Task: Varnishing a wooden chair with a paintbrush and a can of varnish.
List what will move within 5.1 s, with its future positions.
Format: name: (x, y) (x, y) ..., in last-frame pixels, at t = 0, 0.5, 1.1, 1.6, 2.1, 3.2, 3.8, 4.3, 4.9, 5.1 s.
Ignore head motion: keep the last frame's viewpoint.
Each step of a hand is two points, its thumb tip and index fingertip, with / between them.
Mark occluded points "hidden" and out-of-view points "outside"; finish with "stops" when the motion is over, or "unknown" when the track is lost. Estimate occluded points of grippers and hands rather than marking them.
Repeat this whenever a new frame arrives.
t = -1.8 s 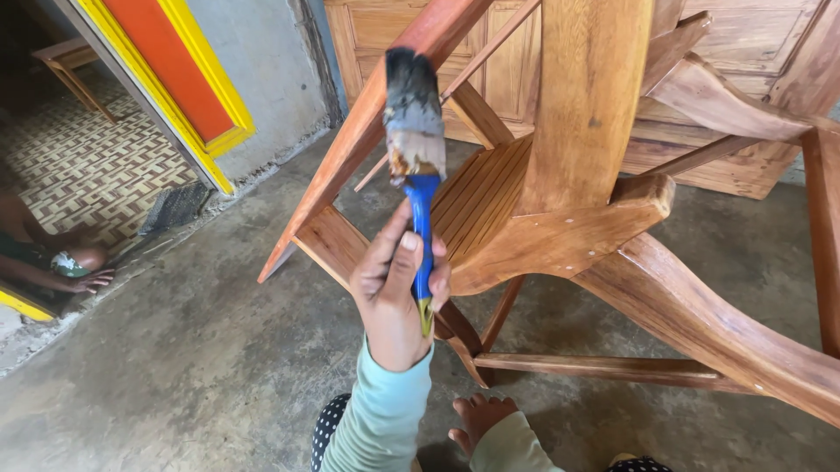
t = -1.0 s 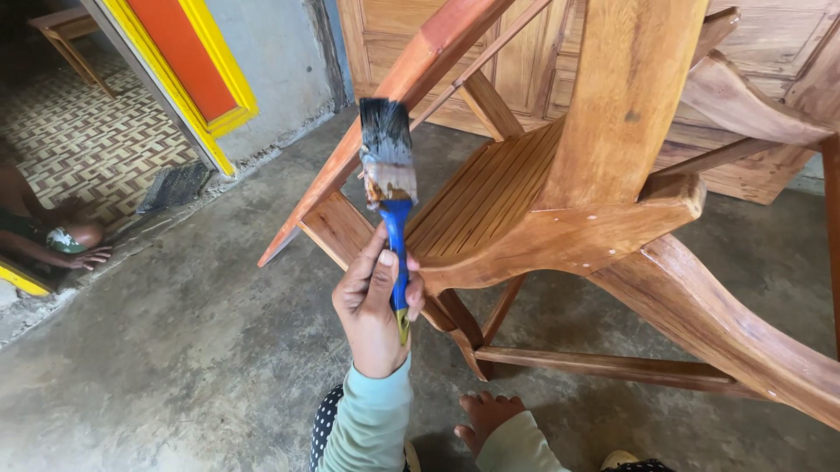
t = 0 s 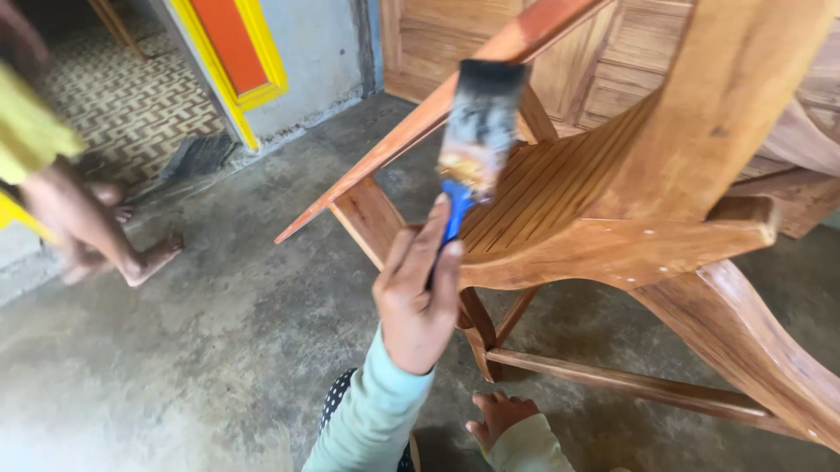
blue-handled paintbrush: (465, 177) (399, 192) (341, 214) (332, 226) (356, 250) (403, 299) (320, 232) (385, 285) (408, 287) (393, 289)
left hand: (445, 246)/(432, 201) (402, 244)/(382, 211) (349, 252)/(336, 231) (339, 256)/(330, 241) (354, 278)/(348, 263) (390, 319)/(393, 307) (324, 262)/(318, 248) (369, 317)/(373, 302) (400, 317)/(407, 294) (405, 318)/(411, 293)
right hand: (472, 428)/(478, 400) (500, 420)/(506, 393) (500, 429)/(506, 404) (496, 424)/(505, 404) (486, 421)/(489, 398) (487, 414)/(494, 393) (489, 417)/(495, 397) (483, 418)/(493, 403) (481, 418)/(490, 393) (475, 420)/(486, 394)

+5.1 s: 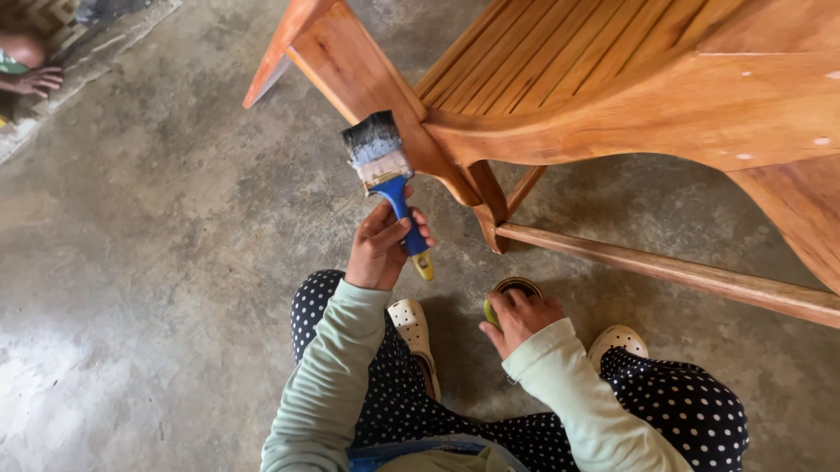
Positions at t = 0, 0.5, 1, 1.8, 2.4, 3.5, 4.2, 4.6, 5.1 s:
blue-handled paintbrush: (388, 185) (395, 187) (415, 186) (409, 188) (399, 192) (490, 65) outside outside (487, 27)
left hand: (406, 221)/(411, 189) (416, 217)/(416, 198) (434, 218)/(432, 198) (428, 220)/(425, 200) (417, 223)/(414, 201) (497, 111)/(496, 129) outside outside (497, 77)/(502, 46)
right hand: (483, 325)/(496, 299) (481, 340)/(490, 303) (477, 349)/(490, 310) (484, 339)/(491, 304) (484, 338)/(491, 306) (472, 344)/(480, 309) stops

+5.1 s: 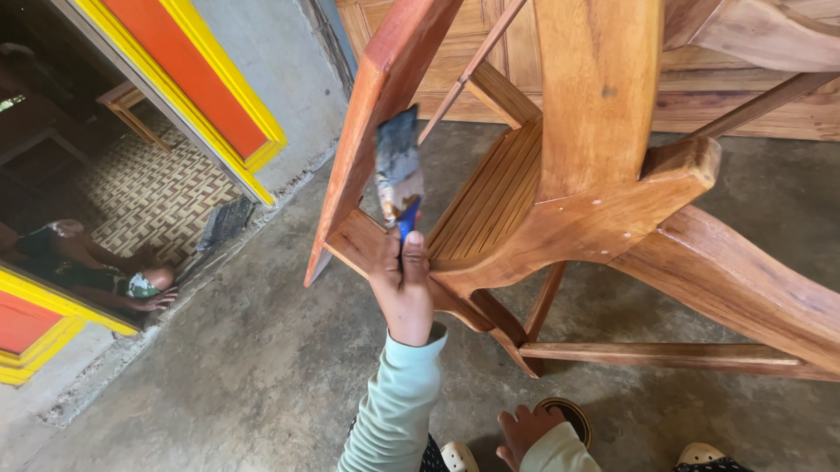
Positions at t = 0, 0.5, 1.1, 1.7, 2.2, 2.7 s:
blue-handled paintbrush: (404, 210) (377, 203) (356, 242) (354, 255) (353, 243) (370, 232)
left hand: (417, 232)/(419, 215) (383, 227)/(380, 215) (364, 256)/(368, 250) (364, 261)/(375, 259) (365, 250)/(374, 248) (384, 247)/(393, 242)
right hand: (502, 452)/(510, 421) (505, 452)/(514, 426) (497, 442)/(499, 411) stops

